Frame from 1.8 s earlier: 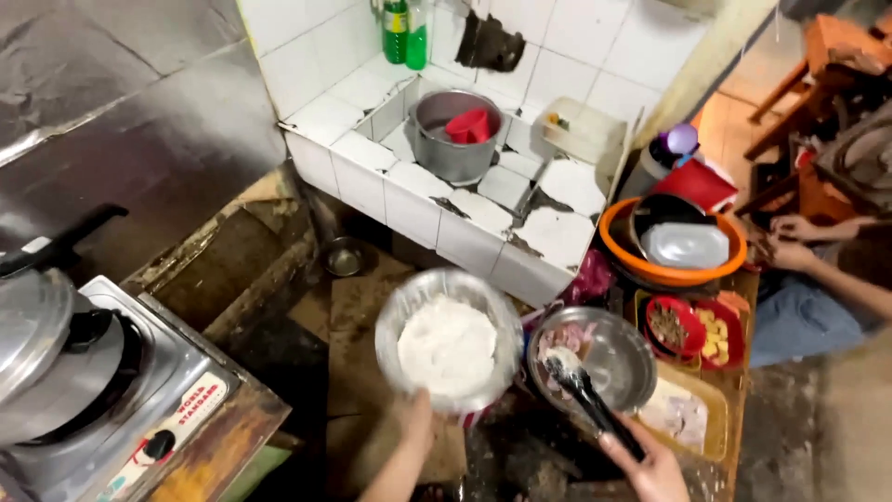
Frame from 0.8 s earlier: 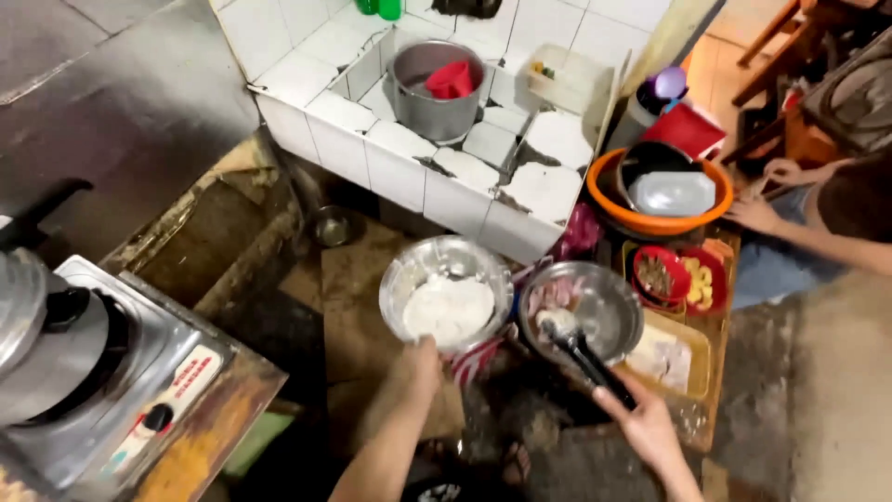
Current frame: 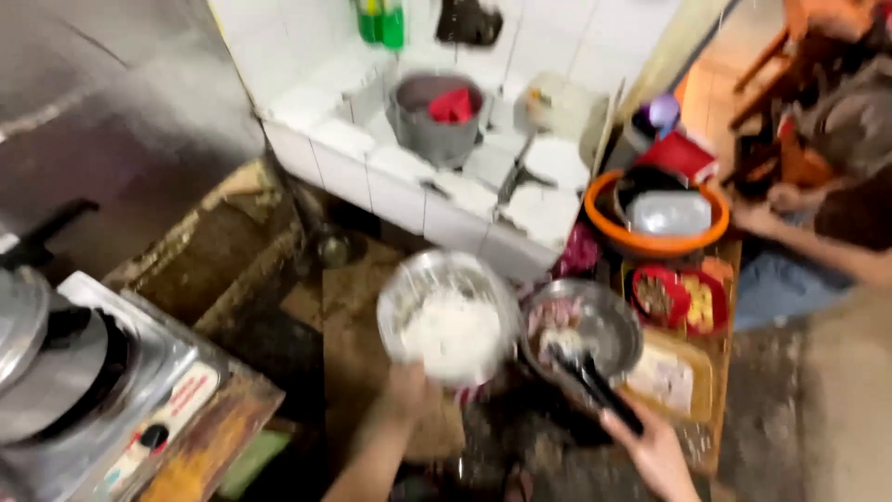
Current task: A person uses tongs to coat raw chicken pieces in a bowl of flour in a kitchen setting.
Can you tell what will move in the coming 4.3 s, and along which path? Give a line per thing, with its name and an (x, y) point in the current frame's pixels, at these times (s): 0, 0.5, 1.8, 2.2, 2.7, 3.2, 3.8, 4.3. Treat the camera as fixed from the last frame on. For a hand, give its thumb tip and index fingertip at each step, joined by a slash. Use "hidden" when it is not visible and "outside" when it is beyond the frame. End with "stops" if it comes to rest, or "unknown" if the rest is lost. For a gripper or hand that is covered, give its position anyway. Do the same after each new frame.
metal bowl of flour: (449, 319) (457, 328) (444, 318) (428, 331) (465, 378) (482, 404) (489, 401) (504, 404)
black tongs: (595, 385) (614, 385) (624, 387) (726, 434) (677, 398) (677, 385) (675, 386) (701, 384)
left hand: (421, 364)/(429, 355) (434, 376)/(432, 371) (415, 356)/(414, 355) (408, 364)/(405, 375) (448, 426)/(432, 412) (470, 462)/(452, 457) (479, 458)/(455, 452) (493, 458)/(468, 453)
right hand: (605, 416)/(613, 390) (620, 423)/(630, 399) (632, 427)/(638, 404) (728, 460)/(746, 444) (703, 423)/(695, 401) (698, 401)/(697, 392) (716, 406)/(685, 382) (732, 405)/(713, 386)

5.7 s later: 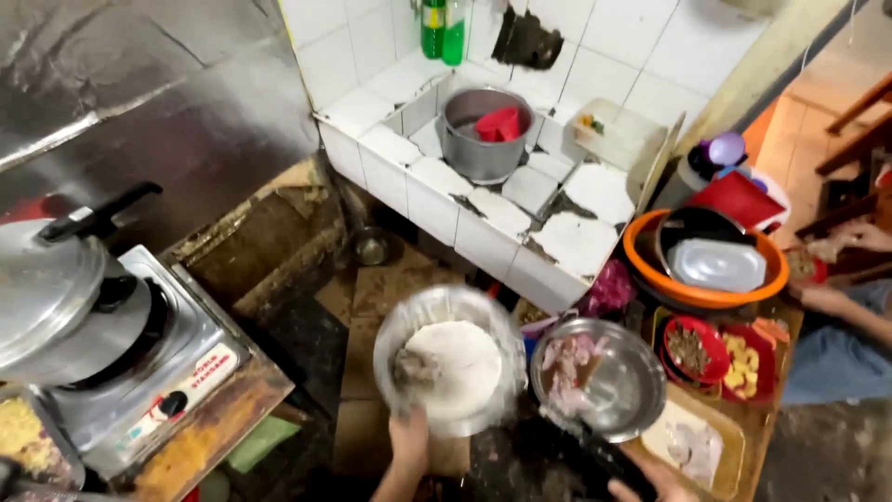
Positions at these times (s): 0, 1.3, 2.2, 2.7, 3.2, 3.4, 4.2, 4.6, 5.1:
metal bowl of flour: (449, 361) (456, 295) (471, 317) (463, 337) (478, 347) (477, 347) (478, 309) (485, 331) (518, 355)
black tongs: (602, 452) (638, 433) (652, 440) (642, 439) (646, 432) (641, 447) (657, 440) (676, 453) (645, 426)
raw chicken piece: (415, 367) (428, 305) (450, 320) (457, 327) (465, 321) hidden hidden hidden hidden
left hand: (422, 393)/(421, 393) (435, 340)/(429, 336) (436, 355)/(436, 348) (427, 371)/(436, 374) (438, 383)/(442, 381) (446, 380)/(448, 370) (454, 361)/(465, 346) (457, 364)/(450, 356) (474, 383)/(478, 377)
right hand: (607, 479)/(613, 434) (643, 469)/(663, 439) (656, 482)/(679, 456) (643, 472)/(665, 447) (645, 476)/(667, 450) (642, 480)/(664, 452) (656, 484)/(677, 456) (676, 493)/(700, 473) (654, 457)/(676, 426)

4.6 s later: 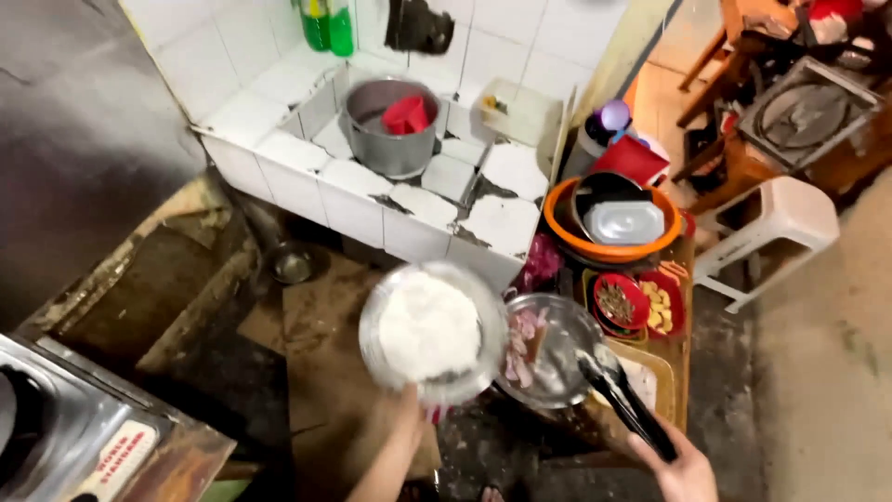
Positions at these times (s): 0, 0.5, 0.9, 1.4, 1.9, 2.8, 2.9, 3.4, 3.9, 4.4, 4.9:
metal bowl of flour: (433, 333) (471, 350) (494, 314) (502, 333) (518, 353) (556, 397) (567, 392) (571, 383) (470, 394) (472, 410) (462, 412)
black tongs: (626, 403) (597, 386) (681, 331) (674, 400) (695, 379) (635, 402) (634, 418) (687, 383) (696, 356) (689, 359) (676, 388)
raw chicken piece: hidden hidden hidden (634, 382) (640, 371) (528, 409) (537, 403) (551, 367) (465, 419) (448, 427) (433, 421)
left hand: (413, 373)/(404, 366) (435, 389)/(438, 382) (462, 356)/(458, 352) (497, 390)/(480, 379) (514, 404)/(495, 394) (536, 453)/(504, 422) (540, 448)/(511, 417) (557, 434)/(528, 422) (503, 465)/(474, 452) (473, 471)/(455, 462) (456, 464)/(440, 455)
right hand: (634, 438)/(648, 414) (610, 413)/(622, 379) (693, 370)/(705, 342) (698, 419)/(692, 396) (731, 403)/(715, 379) (659, 421)/(644, 392) (664, 441)/(645, 406) (710, 409)/(699, 360) (728, 384)/(711, 349) (711, 382)/(700, 352) (702, 414)/(690, 375)

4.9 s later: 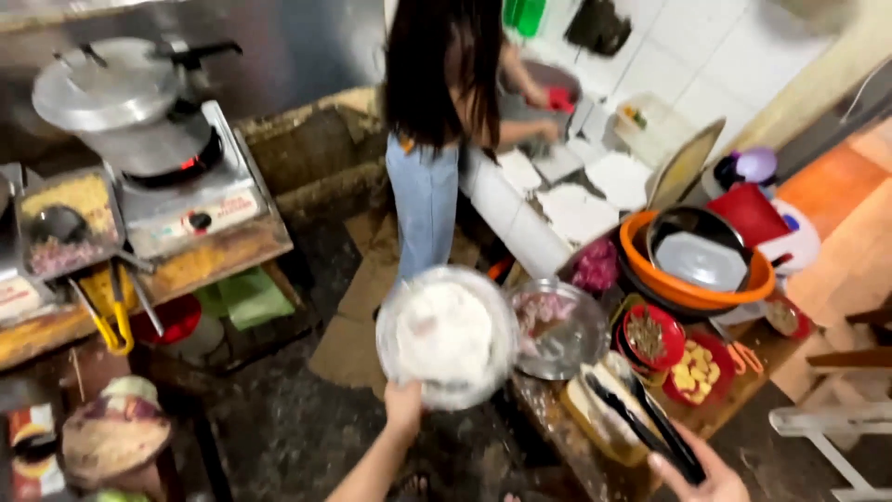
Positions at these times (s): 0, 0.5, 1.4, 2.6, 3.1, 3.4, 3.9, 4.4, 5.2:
metal bowl of flour: (447, 337) (450, 312) (474, 342) (554, 384) (584, 390) (580, 370) (561, 358) (515, 342) (489, 323)
black tongs: (644, 421) (627, 412) (616, 432) (579, 392) (612, 395) (624, 390) (613, 387) (573, 332) (534, 357)
raw chicken piece: (421, 328) (426, 319) (452, 336) (521, 364) (550, 386) (547, 378) (533, 360) (498, 338) (481, 326)
left hand: (417, 368)/(411, 359) (428, 363)/(423, 354) (446, 382)/(442, 367) (519, 432)/(500, 400) (555, 443)/(530, 408) (555, 425)/(532, 393) (533, 409)/(510, 377) (481, 379)/(465, 358) (449, 343)/(438, 328)
right hand: (653, 454)/(668, 421) (640, 442)/(655, 412) (628, 455)/(642, 409) (597, 413)/(590, 394) (629, 419)/(622, 391) (644, 408)/(633, 378) (631, 413)/(632, 364) (587, 348)/(579, 329) (551, 381)/(557, 346)

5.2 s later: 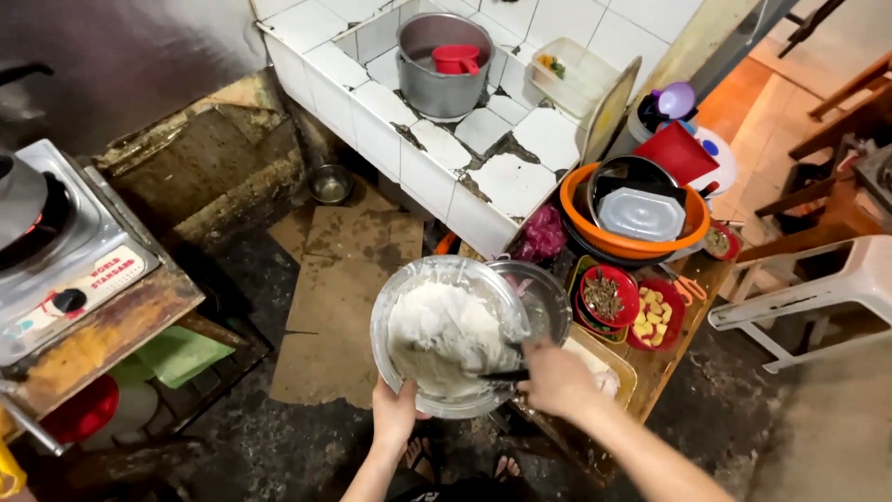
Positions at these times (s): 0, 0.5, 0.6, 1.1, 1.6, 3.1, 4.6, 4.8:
metal bowl of flour: (450, 336) (449, 342) (452, 340) (455, 349) (453, 351) (454, 360) (447, 356) (447, 355)
black tongs: (505, 361) (488, 318) (476, 310) (451, 347) (512, 338) (511, 336) (477, 366) (471, 370)
raw chicken piece: (443, 342) (427, 333) (432, 336) hidden hidden hidden hidden hidden
left hand: (413, 372)/(398, 353) (412, 373)/(403, 360) (412, 379)/(406, 365) (411, 386)/(405, 367) (410, 391)/(407, 370) (414, 396)/(408, 374) (410, 397)/(392, 371) (410, 402)/(400, 378)
right hand: (527, 384)/(524, 342) (498, 336)/(497, 303) (485, 333)/(487, 295) (463, 370)/(469, 331) (516, 358)/(530, 324) (511, 355)/(524, 320) (494, 397)/(497, 352) (489, 395)/(488, 365)

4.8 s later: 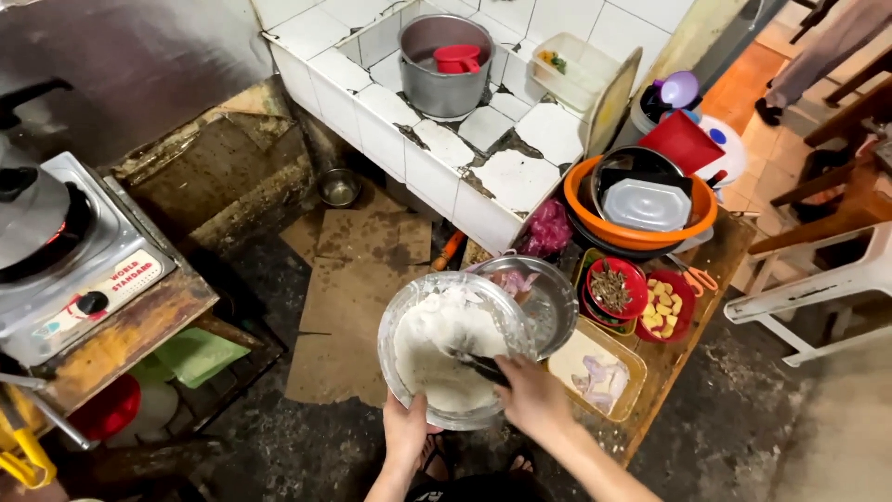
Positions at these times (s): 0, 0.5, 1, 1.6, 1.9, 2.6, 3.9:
metal bowl of flour: (456, 350) (455, 358) (445, 351) (433, 342) (438, 322) (423, 348) (417, 340)
black tongs: (479, 364) (511, 328) (518, 348) (520, 360) (554, 357) (619, 384) (541, 375)
left hand: (420, 396)/(411, 373) (419, 400)/(409, 383) (413, 394)/(401, 375) (401, 387)/(390, 370) (409, 366)/(402, 355) (395, 395)/(380, 381) (382, 388)/(380, 371)
right hand: (499, 387)/(497, 358) (522, 353)/(525, 316) (525, 366)/(538, 329) (533, 382)/(537, 345) (567, 382)/(569, 359) (633, 406)/(641, 401) (555, 404)/(559, 367)

